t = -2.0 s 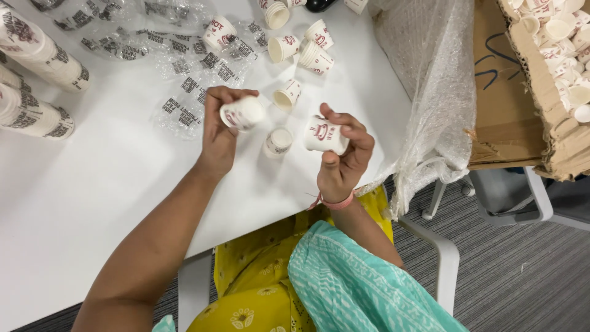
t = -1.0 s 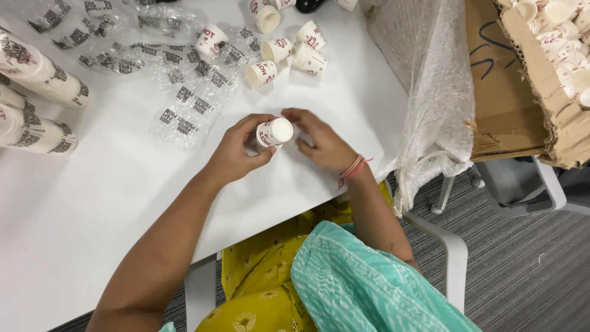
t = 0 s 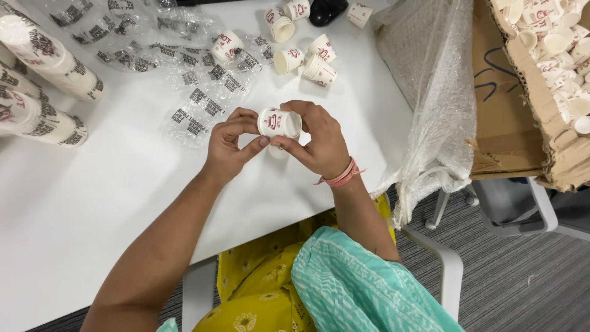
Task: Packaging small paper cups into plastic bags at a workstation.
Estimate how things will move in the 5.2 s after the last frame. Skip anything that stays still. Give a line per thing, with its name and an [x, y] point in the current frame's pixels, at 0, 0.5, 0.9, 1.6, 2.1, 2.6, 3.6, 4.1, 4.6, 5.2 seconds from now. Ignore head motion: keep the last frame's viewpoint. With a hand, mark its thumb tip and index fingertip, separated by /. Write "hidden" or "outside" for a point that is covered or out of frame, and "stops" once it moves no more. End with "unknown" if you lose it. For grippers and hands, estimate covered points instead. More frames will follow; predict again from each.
white paper cup with red print: [278, 124] [244, 94] [278, 142] [283, 143] [283, 143] [283, 143] [283, 143] hidden hidden hidden
short stack of nested paper cups: [319, 71] [319, 71] [319, 71] [319, 71] [312, 81] [267, 107] [245, 101] [234, 90] [250, 115] [244, 105]
left hand: [269, 143]/[269, 133] [231, 110]/[238, 106] [268, 150]/[267, 145] [251, 120]/[250, 102] [250, 122]/[243, 92] [250, 121]/[251, 98] [241, 112]/[245, 105] [223, 104]/[226, 96] [249, 129]/[248, 119] [236, 119]/[234, 114]
right hand: [270, 142]/[286, 109] [275, 148]/[278, 121] [268, 161]/[267, 132] [276, 165]/[265, 124] [310, 99]/[306, 77] [266, 126]/[266, 89] [287, 115]/[295, 84] [296, 131]/[303, 94] [279, 134]/[288, 101] [285, 141]/[291, 96]

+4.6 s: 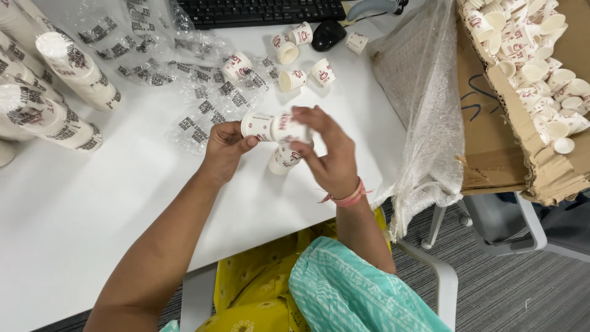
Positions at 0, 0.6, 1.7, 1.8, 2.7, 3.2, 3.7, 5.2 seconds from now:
short stack of nested paper cups: [261, 127] [255, 120] [261, 130] [261, 129] [242, 111] [243, 115] [251, 129] [289, 158]
left hand: [256, 142]/[256, 133] [245, 132]/[243, 128] [253, 137]/[257, 127] [252, 137]/[257, 128] [232, 120]/[232, 114] [241, 131]/[242, 126] [249, 141]/[247, 131] [241, 122]/[245, 117]
right hand: [288, 146]/[298, 116] [293, 152]/[300, 112] [273, 152]/[276, 123] [274, 150]/[277, 120] [291, 151]/[299, 109] [314, 148]/[318, 119] [274, 167]/[281, 120] [289, 108]/[285, 74]

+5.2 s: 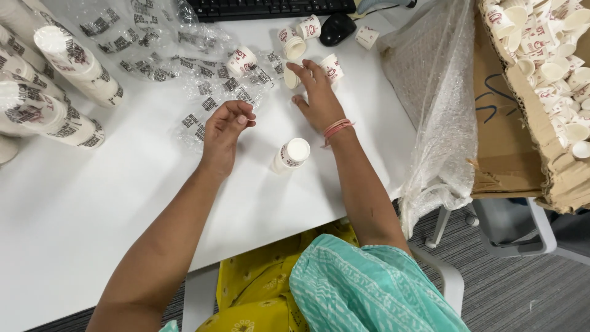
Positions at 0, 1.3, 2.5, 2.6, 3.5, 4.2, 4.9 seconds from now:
white paper cup with red print: [294, 77] [244, 93] [305, 152] [309, 168] hidden hidden [256, 248]
left hand: [244, 116]/[248, 110] [234, 106]/[236, 109] [249, 134]/[252, 111] [244, 133]/[244, 104] [292, 170]/[287, 120] [287, 166]/[282, 120] [290, 173]/[290, 123]
right hand: [294, 101]/[290, 65] [308, 162]/[300, 125] [295, 166]/[316, 110] [331, 159]/[339, 107] [250, 268]/[233, 268] [242, 283]/[233, 282] [282, 264]/[269, 261]

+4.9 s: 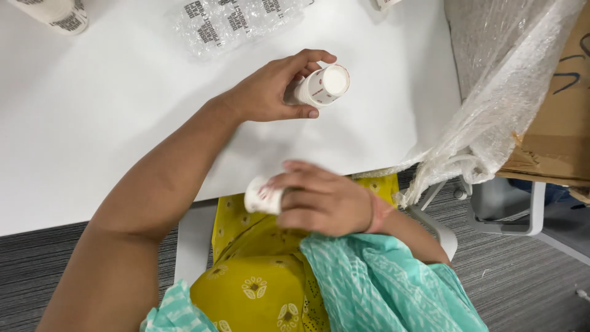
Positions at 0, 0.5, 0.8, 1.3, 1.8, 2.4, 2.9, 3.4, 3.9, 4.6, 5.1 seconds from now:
white paper cup with red print: [265, 196] [330, 82] [332, 84] [332, 84] [332, 84] hidden hidden hidden hidden hidden hidden
short stack of nested paper cups: outside outside outside [390, 5] [310, 21] [294, 15] [305, 31] [302, 31] [286, 22] [286, 26] [305, 74]
left hand: [318, 121]/[334, 58] [315, 127]/[334, 48] [314, 128]/[333, 46] [307, 120]/[332, 48] [297, 45]/[299, 43] [281, 34]/[278, 43] [291, 56]/[281, 56] [288, 54]/[281, 56] [276, 44]/[266, 49] [276, 45]/[267, 53] [270, 78]/[277, 71]
right hand: [292, 220]/[281, 216] [351, 91]/[362, 71] outside [381, 12]/outside [309, 46]/outside [348, 110]/[359, 44] [324, 41]/outside [308, 37]/outside [403, 46]/outside [366, 121]/[355, 69] [306, 104]/[322, 47]

